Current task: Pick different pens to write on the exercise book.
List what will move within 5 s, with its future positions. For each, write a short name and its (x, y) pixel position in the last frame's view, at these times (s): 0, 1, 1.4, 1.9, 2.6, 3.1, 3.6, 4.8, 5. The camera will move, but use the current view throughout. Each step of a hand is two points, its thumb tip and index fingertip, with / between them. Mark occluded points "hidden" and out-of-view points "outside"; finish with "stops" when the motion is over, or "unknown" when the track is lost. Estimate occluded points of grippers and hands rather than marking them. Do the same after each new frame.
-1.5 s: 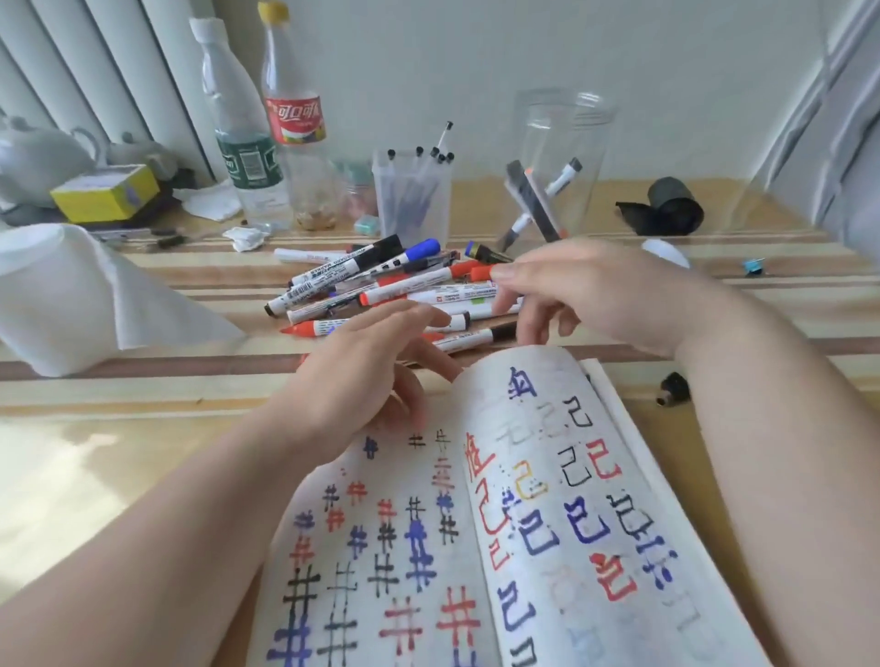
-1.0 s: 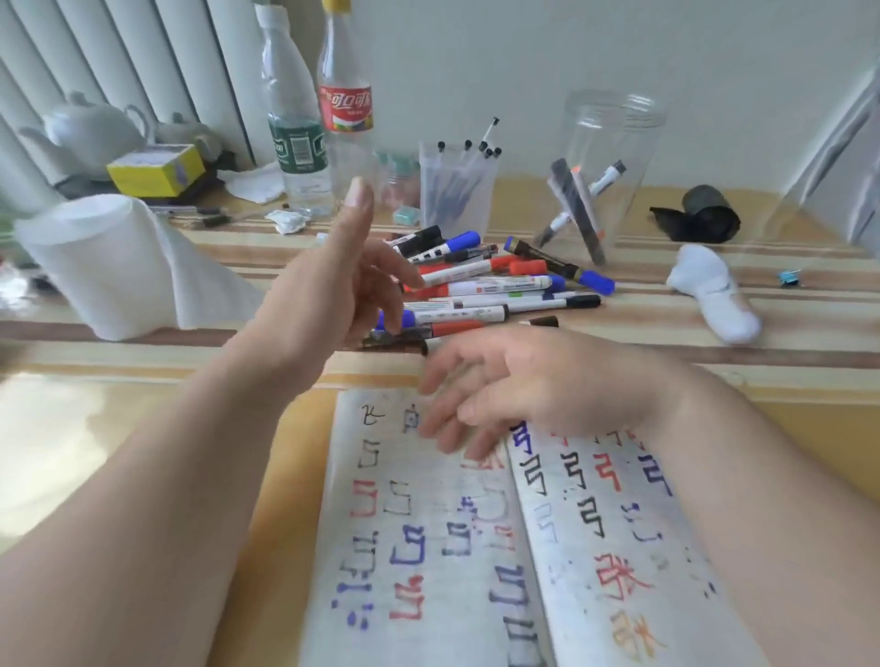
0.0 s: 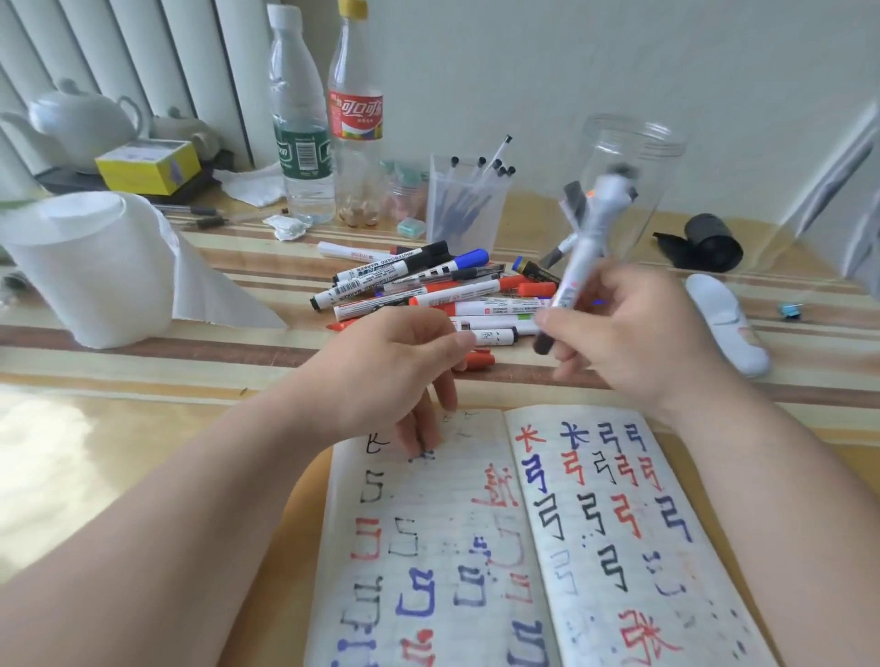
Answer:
white marker with black ends: (586, 254) (665, 262) (472, 386) (440, 384) (435, 393) (437, 398) (442, 394) (517, 318) (506, 316)
left hand: (473, 330)/(455, 372) (456, 292)/(418, 362) (421, 298)/(394, 353) (422, 306)/(395, 356) (411, 304)/(387, 354) (413, 309)/(384, 357) (416, 313)/(392, 357) (465, 356)/(448, 356) (457, 352)/(436, 366)
right hand: (534, 318)/(550, 315) (605, 253)/(631, 277) (432, 438)/(414, 427) (394, 415)/(406, 421) (379, 429)/(390, 426) (378, 454)/(397, 440) (384, 437)/(398, 432) (464, 324)/(469, 341) (457, 317)/(465, 350)

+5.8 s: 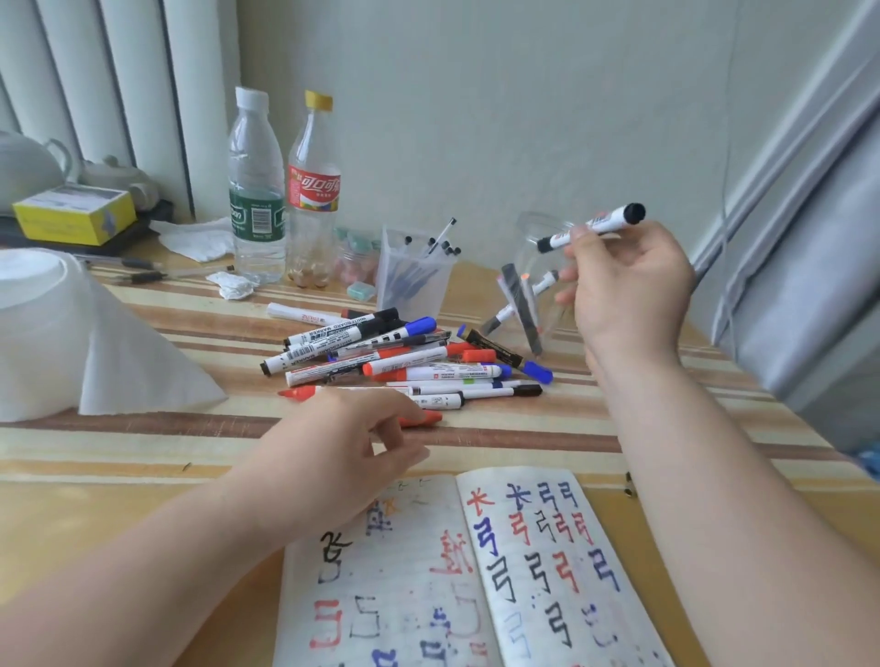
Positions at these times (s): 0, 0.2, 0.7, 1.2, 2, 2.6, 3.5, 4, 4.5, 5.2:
white marker with black ends: (591, 228) (604, 191) (552, 239) (506, 283) stops
dark marker with red ends: (419, 418) (419, 418) (419, 418) (390, 425) (397, 432) (430, 381) (427, 447) (425, 472) (426, 480) (427, 473)
left hand: (430, 448)/(430, 434) (426, 451)/(429, 428) (426, 453)/(426, 438) (345, 450)/(357, 447) (354, 443)/(354, 456) (396, 397)/(376, 452) (383, 384)/(356, 434) (387, 401)/(357, 440) (387, 402)/(358, 440) (397, 423)/(376, 440)
right hand: (582, 226)/(589, 235) (599, 181)/(602, 197) (527, 244)/(540, 233) (408, 429)/(393, 413) (411, 443)/(422, 430) (388, 376)/(360, 410) (388, 483)/(391, 480) (382, 502)/(387, 494) (383, 510)/(384, 506) (386, 500)/(388, 494)

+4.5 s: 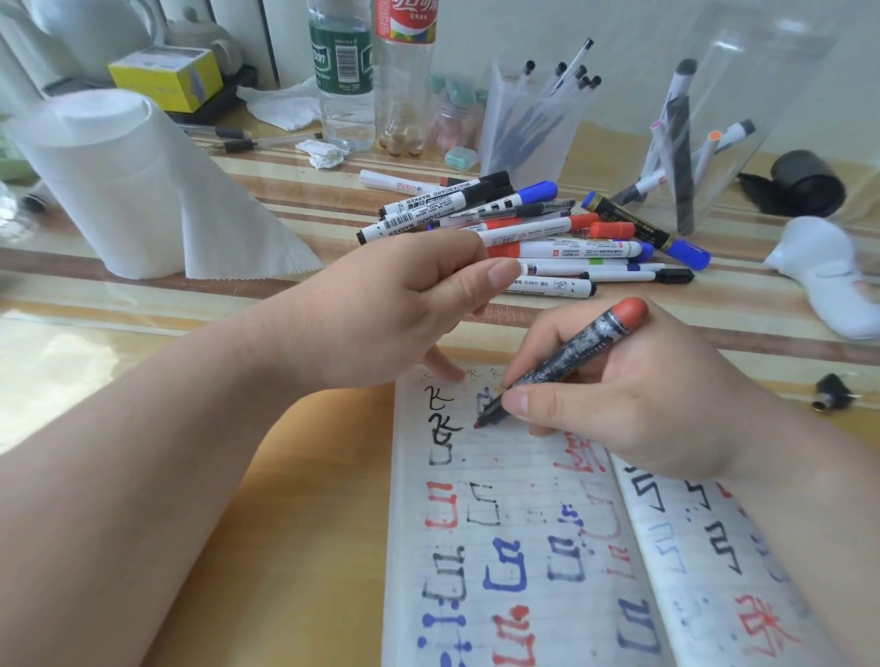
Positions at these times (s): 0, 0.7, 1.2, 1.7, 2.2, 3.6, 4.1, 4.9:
dark marker with red ends: (561, 362) (562, 354) (682, 251) (635, 252) (601, 263) hidden hidden hidden
left hand: (516, 259)/(474, 309) (530, 286)/(494, 314) (509, 305)/(507, 307) (542, 300)/(524, 279) (548, 295)/(526, 286) unknown
right hand: (508, 390)/(507, 386) (511, 380)/(511, 374) (604, 270)/(619, 276) (586, 248)/(606, 269) (564, 260)/(577, 322) unknown

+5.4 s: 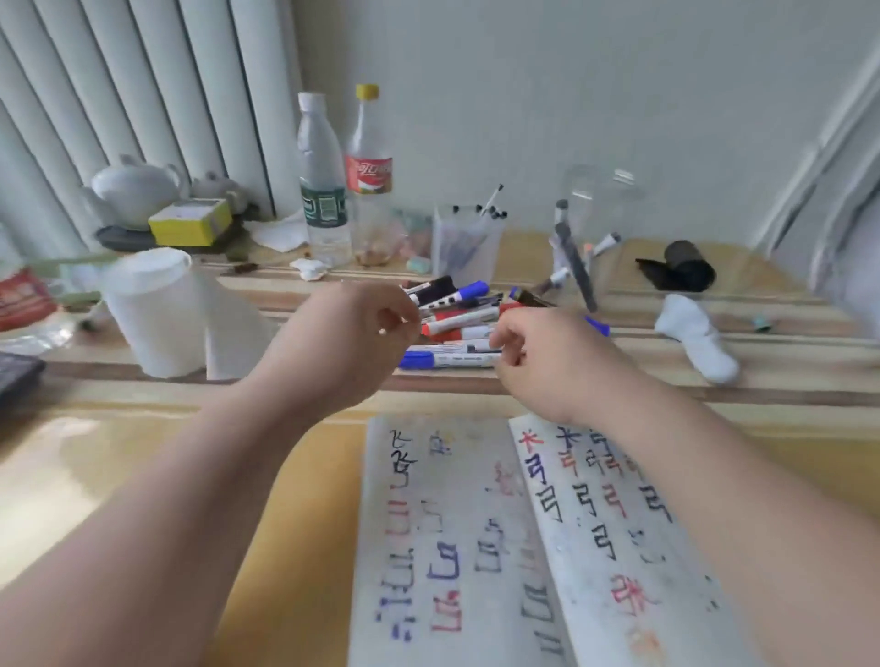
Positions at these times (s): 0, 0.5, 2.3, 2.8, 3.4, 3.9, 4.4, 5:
white whiteboard marker with blue cap: (454, 360) (467, 365) (480, 401) (484, 406) (486, 401) (534, 348) (512, 364) (476, 366)
blue marker cap: (417, 360) (424, 362) hidden hidden (402, 403) (412, 394) (422, 395) (412, 392)
left hand: (415, 320)/(425, 326) (458, 374)/(458, 342) unknown
right hand: (500, 357)/(487, 345) (482, 371)/(469, 365) (440, 432)/(444, 426) (447, 439)/(453, 437) (446, 433)/(455, 432) (495, 366)/(495, 373) (468, 378)/(472, 379) (451, 378)/(438, 380)

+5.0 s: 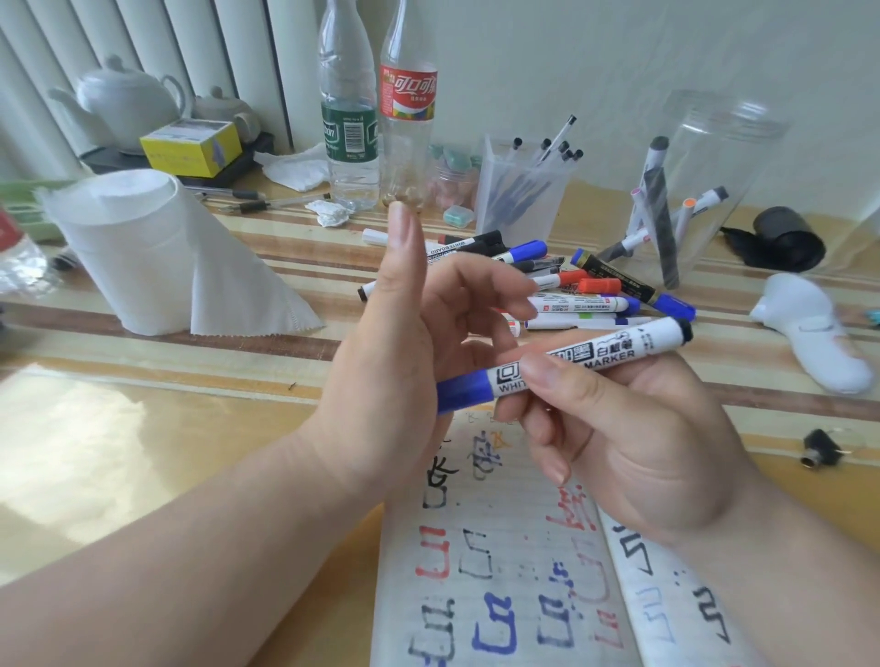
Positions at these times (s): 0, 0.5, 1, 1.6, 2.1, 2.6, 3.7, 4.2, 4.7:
white whiteboard marker with blue cap: (564, 362) (550, 353) (579, 328) (472, 301) (477, 303) (561, 292) (699, 156) (677, 200) (677, 200)
white marker with red tip and label: (450, 323) (450, 323) (450, 323) (450, 323) (450, 323) (450, 323) (450, 323) (480, 315) (514, 306)
blue marker cap: (465, 391) (472, 383) (539, 384) (537, 346) (542, 342) (645, 287) (706, 148) (710, 173) (710, 173)
left hand: (399, 222)/(529, 307) (453, 224)/(505, 239) (523, 297)/(538, 310) (445, 243)/(453, 259) (443, 246)/(462, 268) (557, 336)/(543, 380) (542, 373)/(541, 390) (462, 343)/(483, 367) (463, 394)/(497, 418)
right hand: (524, 377)/(503, 376) (496, 351)/(496, 371) (584, 287)/(564, 347) (536, 350)/(533, 387) (527, 338)/(540, 392) (593, 291)/(609, 299) (771, 73)/(812, 44) (494, 361)/(479, 315) (540, 312)/(544, 310)

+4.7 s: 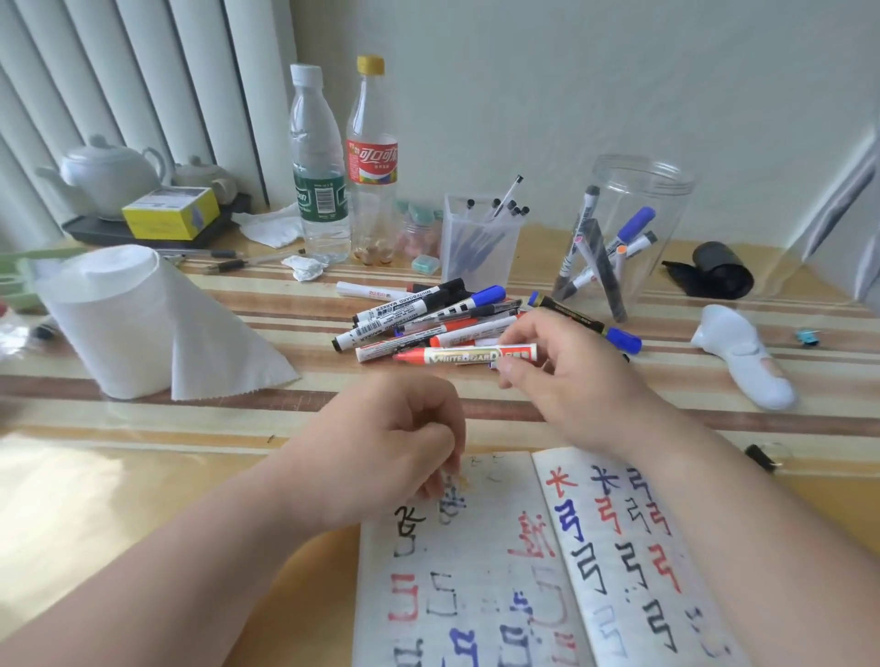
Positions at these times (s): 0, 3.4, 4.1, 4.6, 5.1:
white marker with red tip and label: (467, 355) (609, 376) (584, 421) (589, 412) (628, 364)
red marker cap: (552, 325) (552, 325) (563, 323) (552, 276) (467, 389)
left hand: (428, 437)/(458, 457) (459, 388)/(482, 404) (550, 305)/(553, 309) (549, 285)/(548, 272) (472, 403)/(476, 394)
right hand: (497, 354)/(501, 353) (559, 393)/(577, 402) (515, 448)/(504, 444) (523, 440)/(513, 443) (567, 357)/(573, 357)

